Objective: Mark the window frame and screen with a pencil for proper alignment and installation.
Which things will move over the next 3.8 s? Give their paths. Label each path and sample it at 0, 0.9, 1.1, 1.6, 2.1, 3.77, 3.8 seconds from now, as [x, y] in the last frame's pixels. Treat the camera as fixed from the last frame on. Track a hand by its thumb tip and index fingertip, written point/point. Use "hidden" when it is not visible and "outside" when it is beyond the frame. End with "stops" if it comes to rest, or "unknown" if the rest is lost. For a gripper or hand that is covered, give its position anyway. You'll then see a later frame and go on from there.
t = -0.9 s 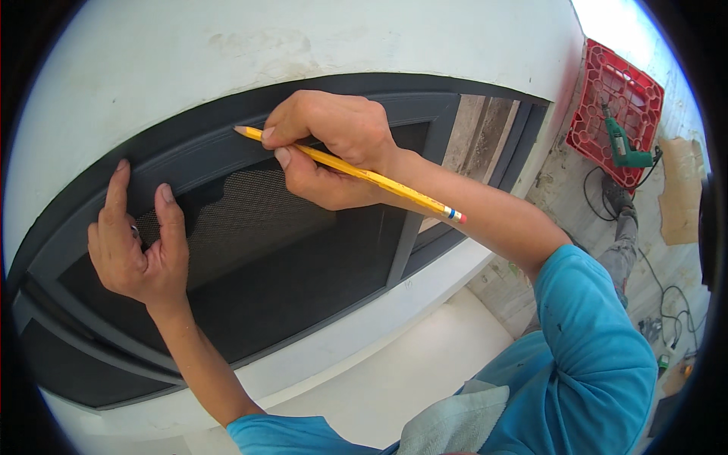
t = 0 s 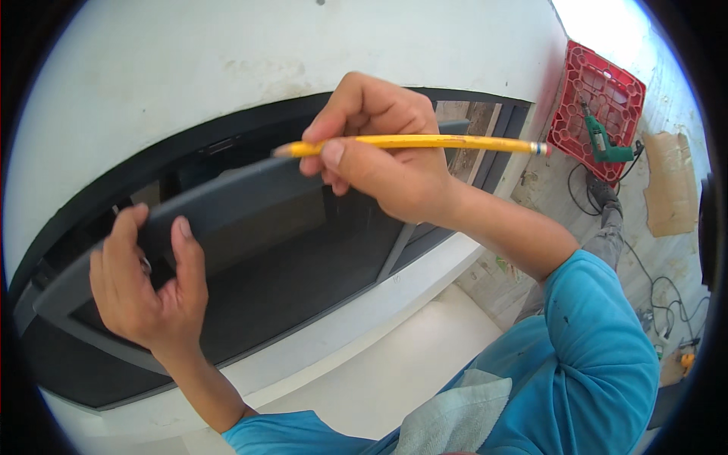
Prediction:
yellow pencil: [409, 141] [447, 170] [448, 171] [504, 342] [515, 385] [518, 394] [517, 393]
gray-framed mesh window screen: [279, 253] [297, 293] [299, 301] [288, 400] [292, 405] [297, 402] [296, 400]
left hand: [168, 215]/[140, 201] [176, 265]/[148, 264] [175, 269]/[149, 271] [276, 420]/[226, 434] [298, 429]/[248, 441] [303, 449]/outside [304, 449]/outside
right hand: [328, 150]/[327, 146] [326, 203]/[339, 203] [328, 211]/[343, 205] [383, 401]/[374, 388] [403, 431]/[405, 425] [401, 446]/[406, 438] [401, 447]/[406, 439]

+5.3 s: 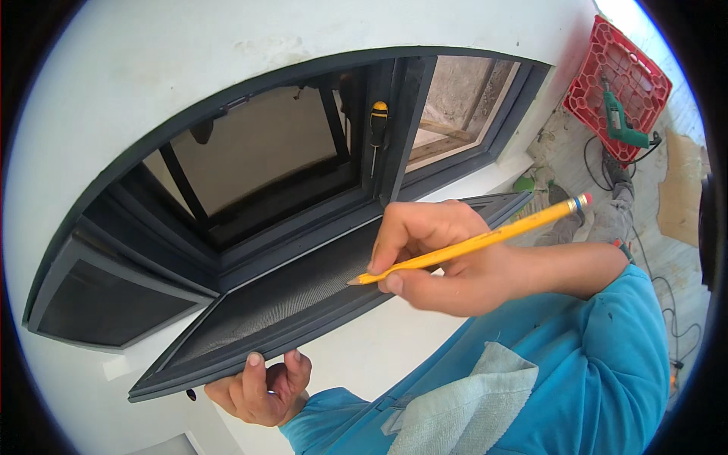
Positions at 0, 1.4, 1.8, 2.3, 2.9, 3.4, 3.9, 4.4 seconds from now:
yellow pencil: [472, 243] [422, 363] [423, 363] [419, 356] [424, 362] [459, 349] stops
gray-framed mesh window screen: [316, 284] [363, 384] [360, 380] [359, 374] [364, 370] [371, 364] stops
left hand: [281, 346]/[249, 349] [360, 418]/[347, 429] [353, 412]/[340, 424] [357, 415]/[343, 426] [362, 419]/[346, 429] [358, 423]/[343, 431] stops
right hand: [394, 287]/[387, 273] [390, 407]/[391, 404] [387, 408]/[391, 405] [385, 402]/[388, 400] [391, 408]/[391, 406] [423, 390]/[423, 389] [420, 391]/[422, 390] [423, 389]/[416, 387]

